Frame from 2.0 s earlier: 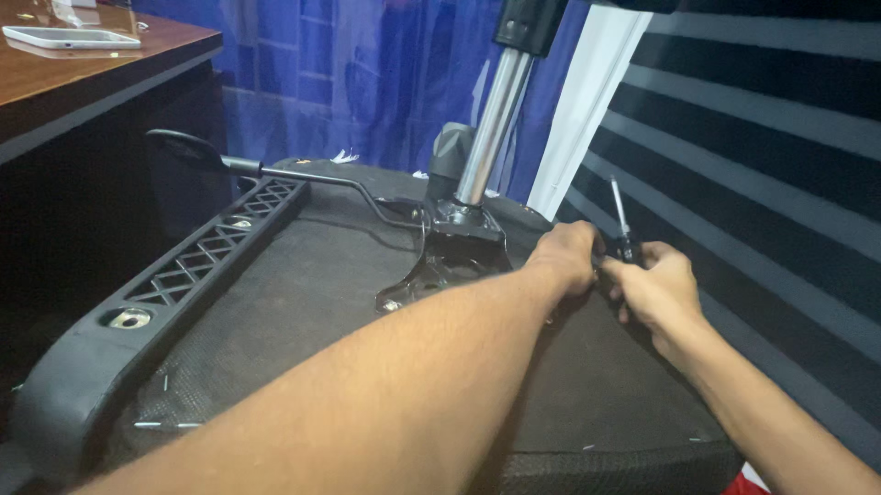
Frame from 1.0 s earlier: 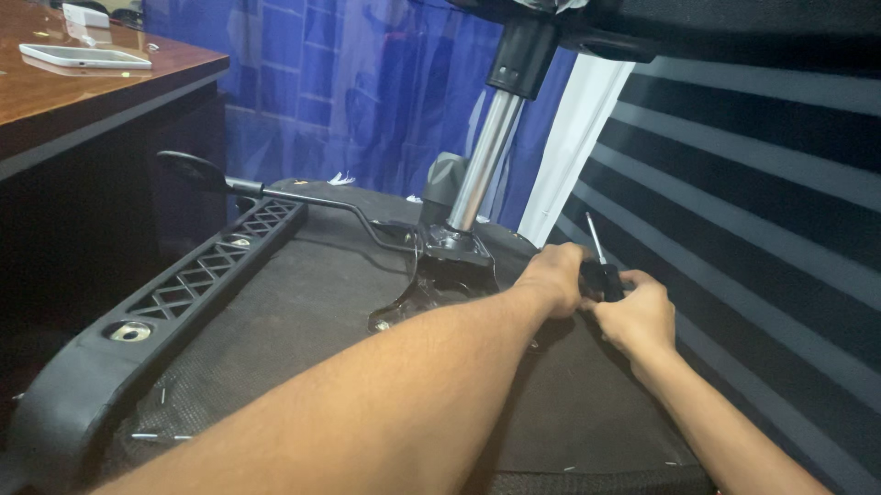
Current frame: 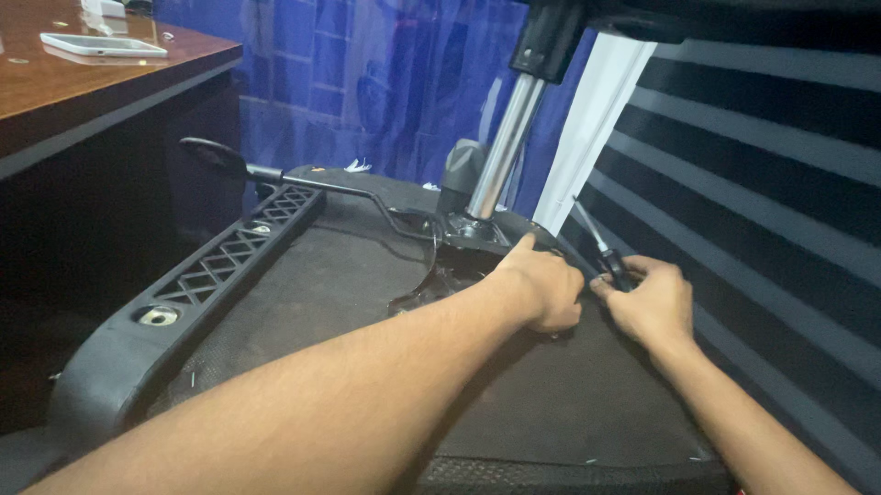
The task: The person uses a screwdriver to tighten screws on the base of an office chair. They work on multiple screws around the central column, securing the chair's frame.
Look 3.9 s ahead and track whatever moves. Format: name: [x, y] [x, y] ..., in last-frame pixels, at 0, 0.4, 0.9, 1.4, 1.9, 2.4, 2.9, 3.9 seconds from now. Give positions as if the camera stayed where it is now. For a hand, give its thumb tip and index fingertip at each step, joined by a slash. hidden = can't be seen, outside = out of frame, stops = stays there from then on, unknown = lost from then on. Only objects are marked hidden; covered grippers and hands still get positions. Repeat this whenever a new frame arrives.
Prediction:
black-handled screwdriver: [614, 264] [611, 265] [662, 274] [651, 272] [627, 276] [631, 273] [622, 272] [636, 266]
left hand: [572, 309]/[560, 294] [584, 317]/[577, 311] [581, 316]/[581, 304] [596, 315]/[612, 301] [592, 317]/[580, 296] [591, 317]/[581, 302] [591, 314]/[591, 297] [590, 314]/[579, 295]
right hand: [596, 282]/[615, 270] [599, 287]/[614, 281] [636, 287]/[655, 291] [631, 291]/[642, 295] [613, 298]/[627, 291] [610, 287]/[624, 300] [604, 288]/[619, 304] [615, 282]/[628, 288]

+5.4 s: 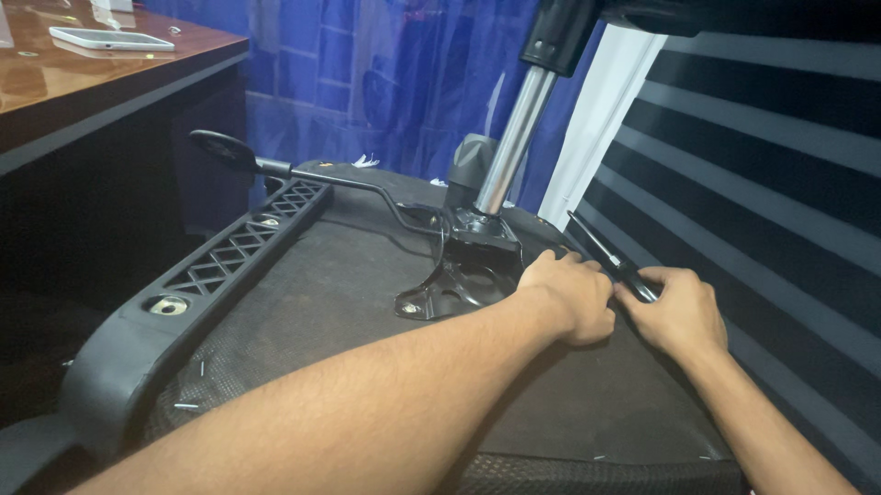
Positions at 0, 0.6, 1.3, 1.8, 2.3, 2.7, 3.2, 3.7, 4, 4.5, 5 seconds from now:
right hand: [619, 292]/[637, 283] [615, 296]/[645, 287] [620, 298]/[647, 287] [609, 298]/[651, 299] [612, 299]/[653, 293] [619, 299]/[654, 285] [612, 294]/[656, 292] [621, 299]/[656, 290] [614, 295]/[659, 289] [620, 300]/[652, 289] [609, 293]/[653, 299]

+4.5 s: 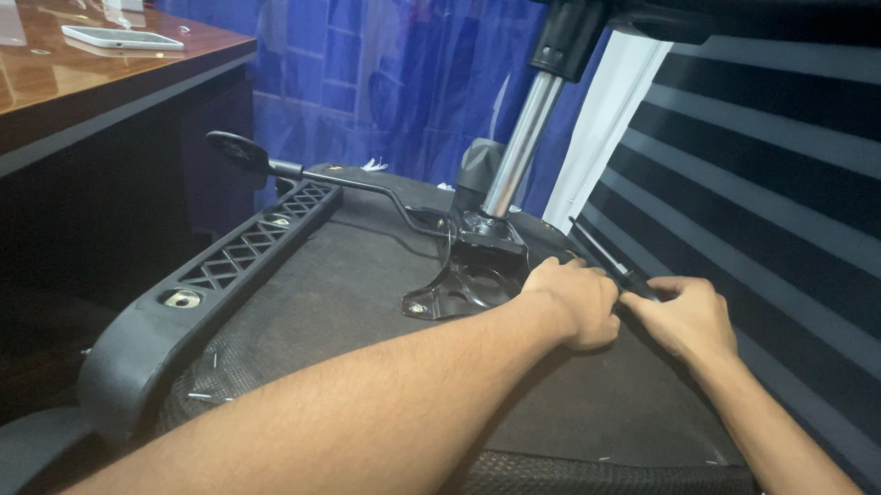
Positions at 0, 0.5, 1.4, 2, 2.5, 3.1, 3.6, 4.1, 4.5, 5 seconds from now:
black-handled screwdriver: [632, 279] [634, 278] [631, 280] [632, 278] [641, 279] [703, 257] [688, 249] [718, 245] [750, 236] [709, 225]
left hand: [610, 320]/[596, 301] [607, 322]/[597, 299] [606, 321]/[592, 303] [610, 319]/[594, 302] [607, 324]/[598, 303] [651, 344]/[642, 313] [645, 344]/[636, 312] [642, 342]/[631, 312] [637, 311]/[631, 230] [598, 274]/[612, 270]
right hand: [623, 302]/[655, 292] [612, 295]/[656, 302] [612, 297]/[652, 303] [628, 304]/[647, 297] [615, 287]/[658, 304] [682, 276]/[725, 257] [689, 262]/[730, 260] [714, 260]/[755, 252] [754, 255]/[871, 265] [660, 231]/[726, 195]

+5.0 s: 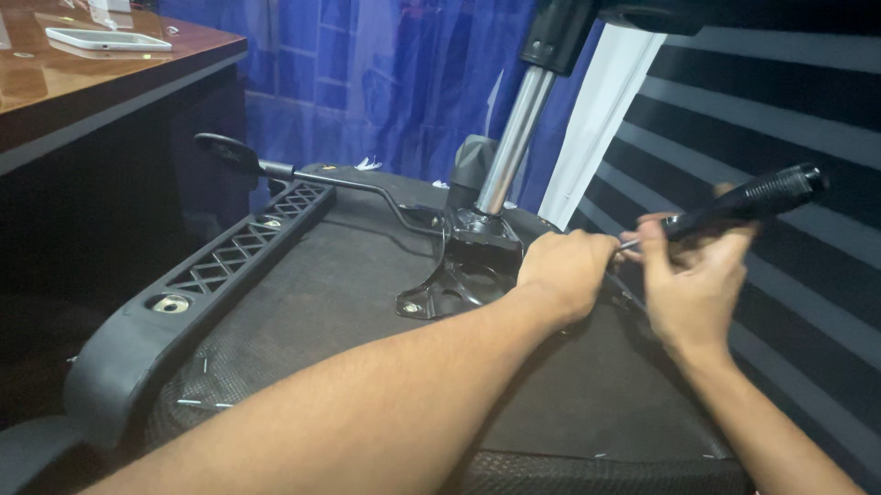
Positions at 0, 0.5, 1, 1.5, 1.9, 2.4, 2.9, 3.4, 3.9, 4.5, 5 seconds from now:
black-handled screwdriver: [705, 220] [761, 235] [730, 242] [732, 242] [716, 229] [683, 214] stops
left hand: [593, 271]/[607, 266] [616, 300]/[600, 274] [633, 315]/[613, 297] [627, 322]/[612, 312] [631, 323]/[616, 308] [629, 323]/[615, 310] [622, 321]/[611, 311] [617, 320]/[608, 314] [624, 322]/[617, 304] [619, 319]/[611, 308] [621, 322]/[607, 311]
right hand: [655, 226]/[721, 189] [695, 243]/[749, 222] [682, 255]/[705, 253] [686, 253]/[709, 250] [668, 254]/[686, 237] [647, 251]/[644, 255] [630, 253]/[650, 262] [646, 260]/[643, 247] [643, 259]/[645, 251] [641, 257]/[649, 253] [649, 258]/[645, 247]

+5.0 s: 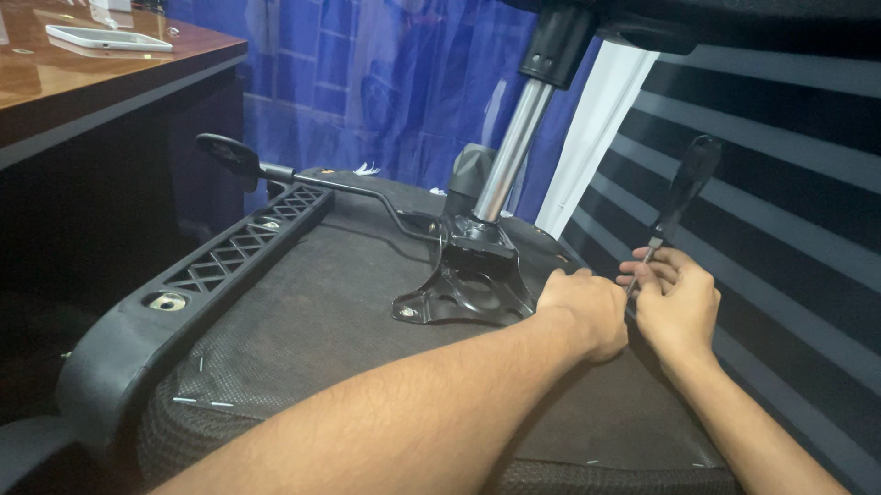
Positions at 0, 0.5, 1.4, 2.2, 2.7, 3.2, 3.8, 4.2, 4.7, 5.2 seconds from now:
black-handled screwdriver: [668, 221] [670, 222] [686, 226] [674, 221] [680, 223] [679, 227] [664, 220] [668, 223] [667, 222] [658, 216]

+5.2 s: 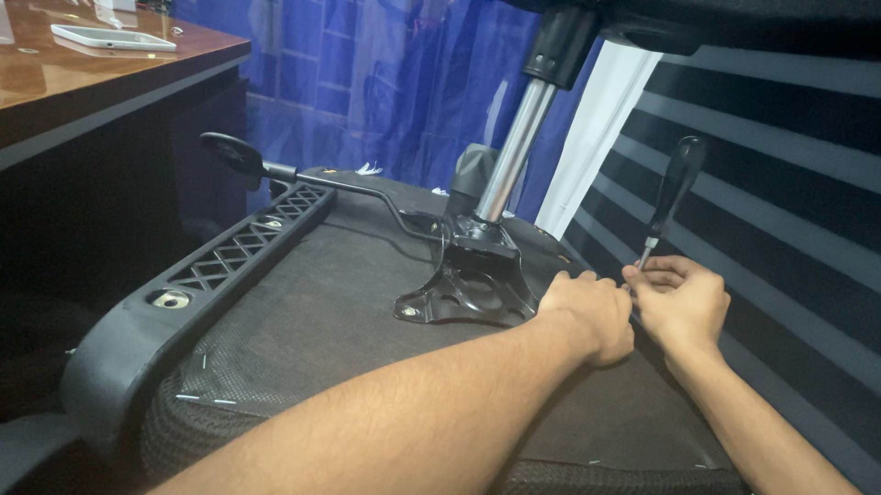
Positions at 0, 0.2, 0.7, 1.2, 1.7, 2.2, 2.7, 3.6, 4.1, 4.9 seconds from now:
black-handled screwdriver: [661, 220] [661, 221] [662, 221] [675, 226] [668, 226] [674, 227] [681, 230] [681, 229] [679, 229] [670, 228]
right hand: [630, 274]/[643, 272] [628, 272]/[644, 268] [621, 274]/[643, 275] [635, 268]/[641, 272] [640, 273]/[637, 261] [632, 275]/[646, 269] [652, 262]/[642, 262] [635, 273]/[644, 267] [642, 265]/[645, 268] [633, 276]/[645, 266]

